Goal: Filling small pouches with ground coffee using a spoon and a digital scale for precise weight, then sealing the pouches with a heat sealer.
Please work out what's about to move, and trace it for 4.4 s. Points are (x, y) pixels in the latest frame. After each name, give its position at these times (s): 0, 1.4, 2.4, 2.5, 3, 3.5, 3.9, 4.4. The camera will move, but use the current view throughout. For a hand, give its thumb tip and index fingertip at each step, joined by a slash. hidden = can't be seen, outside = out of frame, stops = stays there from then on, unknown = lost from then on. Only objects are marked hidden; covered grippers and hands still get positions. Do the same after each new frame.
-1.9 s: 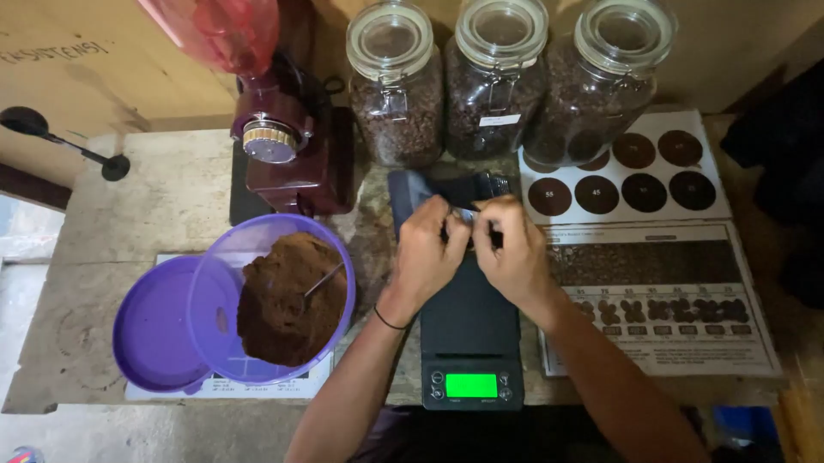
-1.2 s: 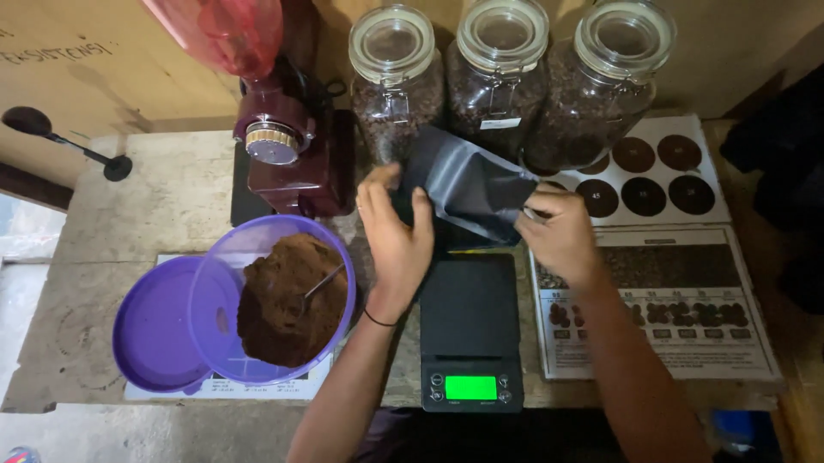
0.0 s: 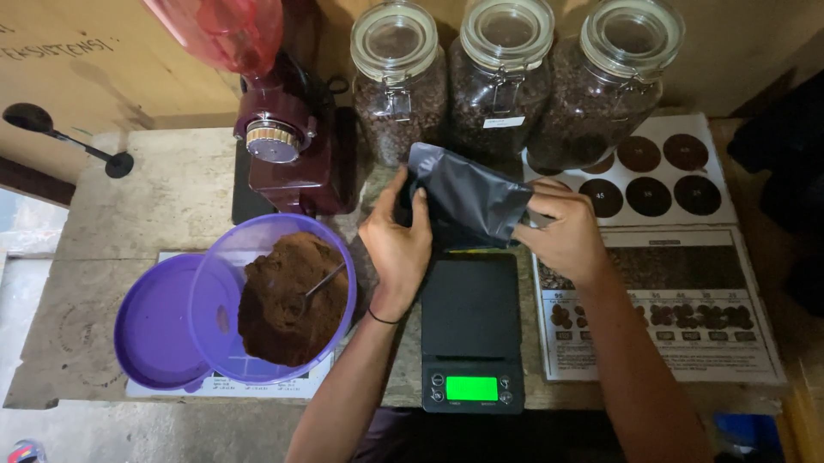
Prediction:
black foil pouch: (469, 193) (479, 199) (492, 206) (492, 208) (513, 208) (515, 201) (472, 239) (449, 240)
left hand: (418, 192)/(404, 167) (413, 190)/(417, 192) (422, 189)/(427, 206) (424, 192)/(427, 208) (448, 211)/(452, 207) (432, 195)/(436, 194) (474, 241)/(481, 201) (468, 223)/(456, 209)
right hand: (501, 209)/(496, 188) (530, 196)/(512, 190) (523, 208)/(527, 196) (524, 209)/(529, 197) (551, 207)/(551, 195) (569, 208)/(562, 185) (475, 248)/(480, 233) (475, 258)/(463, 245)

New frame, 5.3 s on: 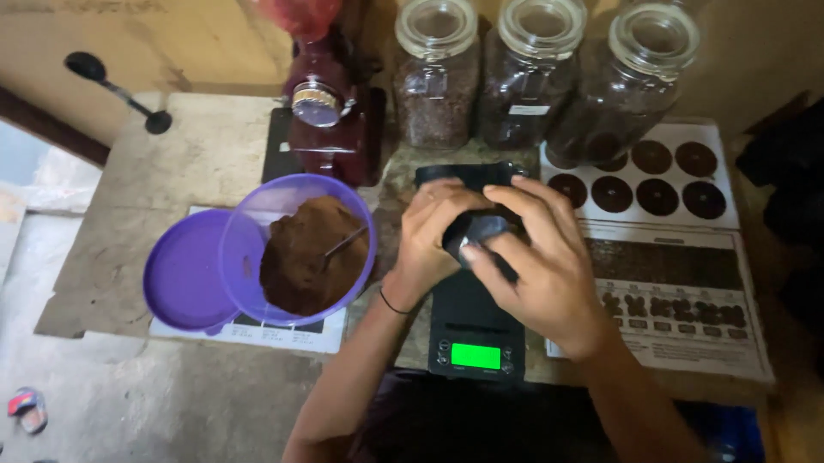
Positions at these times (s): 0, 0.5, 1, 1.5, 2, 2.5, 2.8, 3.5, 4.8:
black foil pouch: (474, 237) (245, 359) (224, 348) (218, 337) (221, 338) (222, 336) (232, 332) (201, 326) (214, 296)
dark long-handled spoon: (339, 246) (339, 246) (333, 251) (278, 217) (262, 241) (294, 234) (326, 241) (302, 241) (217, 296)
left hand: (483, 218)/(487, 208) (313, 358)/(274, 305) (265, 351)/(217, 323) (255, 340)/(204, 292) (257, 345)/(212, 298) (275, 375)/(214, 300) (278, 359)/(222, 300) (248, 331)/(184, 301) (256, 303)/(198, 280)
right hand: (466, 245)/(487, 240) (377, 241)/(369, 238) (349, 241)/(354, 247) (266, 219)/(261, 217) (241, 234)/(248, 234) (288, 226)/(294, 231) (313, 244)/(322, 242) (292, 220)/(295, 220) (216, 288)/(215, 301)

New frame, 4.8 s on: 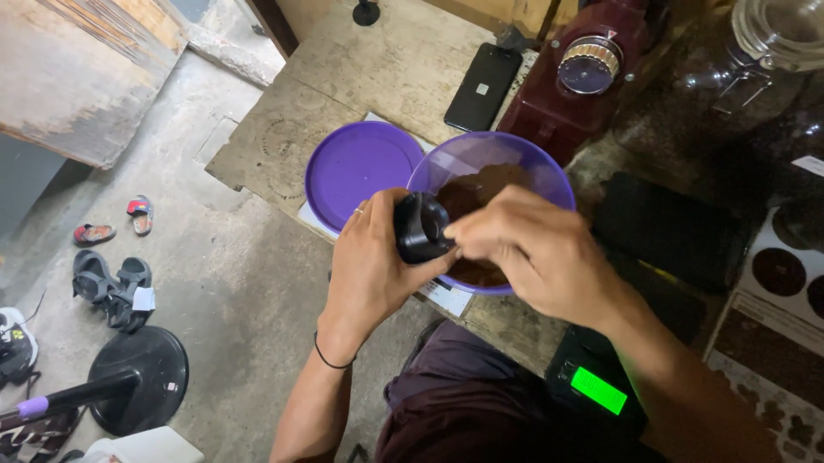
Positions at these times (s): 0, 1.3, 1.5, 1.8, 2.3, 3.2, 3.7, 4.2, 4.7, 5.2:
black foil pouch: (420, 228) (416, 229) (418, 227) (414, 229) (406, 237) (432, 222) (420, 228) (407, 248) (417, 239) (436, 222)
dark long-handled spoon: (448, 237) (547, 172) (511, 180) (441, 245) (495, 221) (541, 170) (476, 216) (480, 196) (521, 189) (486, 197)
left hand: (454, 252)/(412, 206) (451, 249)/(406, 206) (450, 247)/(410, 204) (442, 257)/(405, 207) (444, 259)/(395, 210) (458, 242)/(417, 204) (457, 246)/(407, 205) (444, 264)/(400, 216) (449, 262)/(406, 210) (467, 242)/(421, 198)
right hand: (473, 236)/(464, 248) (571, 149)/(572, 158) (535, 163)/(532, 167) (458, 255)/(446, 254) (489, 221)/(489, 221) (573, 147)/(568, 154) (513, 212)/(503, 210) (484, 193)/(478, 189) (545, 169)/(541, 166) (508, 198)/(509, 192)

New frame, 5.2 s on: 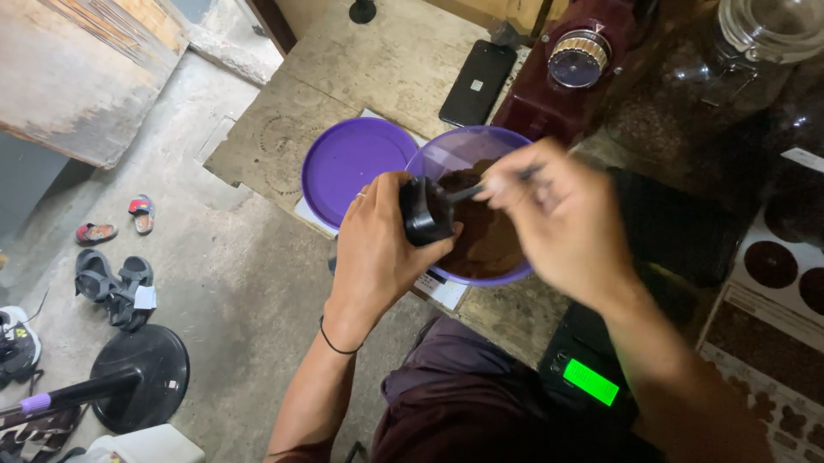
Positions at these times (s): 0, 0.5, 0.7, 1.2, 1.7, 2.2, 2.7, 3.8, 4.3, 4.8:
black foil pouch: (424, 212) (394, 223) (424, 250) (572, 262) (677, 247) (710, 274) (697, 306) (675, 304) (706, 314) (616, 365)
dark long-handled spoon: (476, 190) (498, 201) (482, 229) stops
left hand: (454, 232)/(409, 189) (438, 235)/(382, 199) (469, 280)/(425, 218) (641, 293)/(571, 228) (739, 295)/(672, 212) (700, 262)/(699, 226) (658, 275)/(675, 275) (598, 261)/(612, 242) (709, 346)/(696, 248) (685, 393)/(645, 316)
right hand: (489, 186)/(491, 180) (507, 192)/(508, 191) (493, 231)/(488, 231) (696, 227)/(658, 192) (822, 324)/(768, 233) (739, 287)/(747, 287) (727, 314)/(739, 315) (774, 329)/(725, 340) (739, 332)/(749, 329) (647, 389)/(640, 371)

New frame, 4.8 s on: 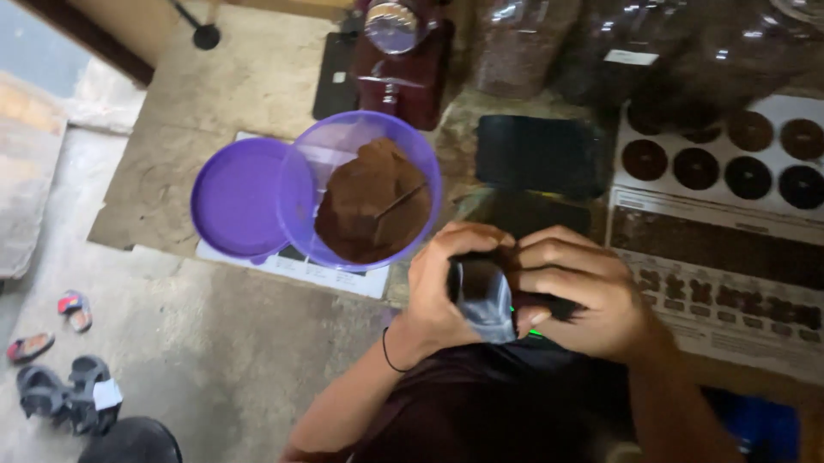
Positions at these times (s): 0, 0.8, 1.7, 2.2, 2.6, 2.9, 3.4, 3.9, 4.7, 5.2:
black foil pouch: (483, 298) (296, 299) (290, 240) (293, 238) (282, 259) (296, 293) (447, 228) (577, 211) (567, 208) (561, 208)
dark long-handled spoon: (394, 206) (400, 210) (402, 147) (332, 244) (401, 150) (376, 212) (390, 203) stops
left hand: (549, 303)/(496, 244) (332, 309)/(301, 265) (332, 251)/(268, 247) (337, 256)/(268, 242) (334, 265)/(269, 247) (359, 305)/(308, 265) (506, 244)/(457, 203) (535, 207)/(544, 196) (502, 197)/(508, 180) (487, 194)/(494, 180)
right hand: (504, 312)/(508, 297) (411, 204)/(414, 186) (398, 116)/(397, 123) (325, 233)/(304, 255) (399, 127)/(391, 132) (375, 214)/(358, 218) (506, 288)/(515, 251) (599, 219)/(610, 221) (660, 205)/(636, 223) (646, 209)/(623, 223)

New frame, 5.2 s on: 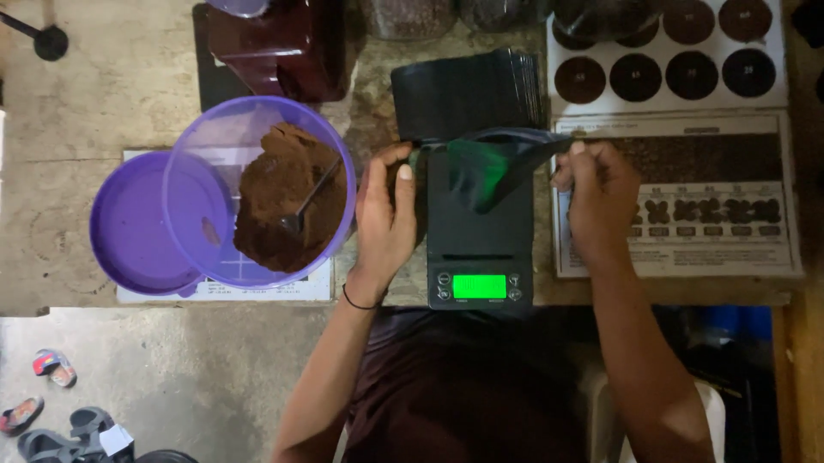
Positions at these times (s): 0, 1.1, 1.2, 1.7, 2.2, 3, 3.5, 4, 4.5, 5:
black foil pouch: (489, 165) (293, 309) (250, 332) (206, 335) (191, 332) (190, 303) (181, 302) (174, 310) (181, 313) (180, 305)
dark long-handled spoon: (312, 195) (312, 195) (312, 195) (311, 207) (267, 195) (249, 163) (245, 152) (205, 196) (218, 208) (247, 202)
left hand: (401, 170)/(407, 151) (358, 323)/(307, 260) (304, 345)/(266, 285) (257, 347)/(210, 301) (247, 349)/(193, 300) (245, 300)/(170, 275) (242, 300)/(159, 268) (237, 311)/(150, 274) (237, 313)/(171, 280) (230, 306)/(169, 283)
right hand: (581, 144)/(562, 164) (356, 287)/(352, 277) (313, 211)/(310, 208) (336, 183)/(339, 175) (269, 202)/(268, 196) (255, 163)/(249, 175) (229, 145)/(220, 148) (179, 198)/(174, 200) (193, 212)/(192, 218) (217, 192)/(213, 200)

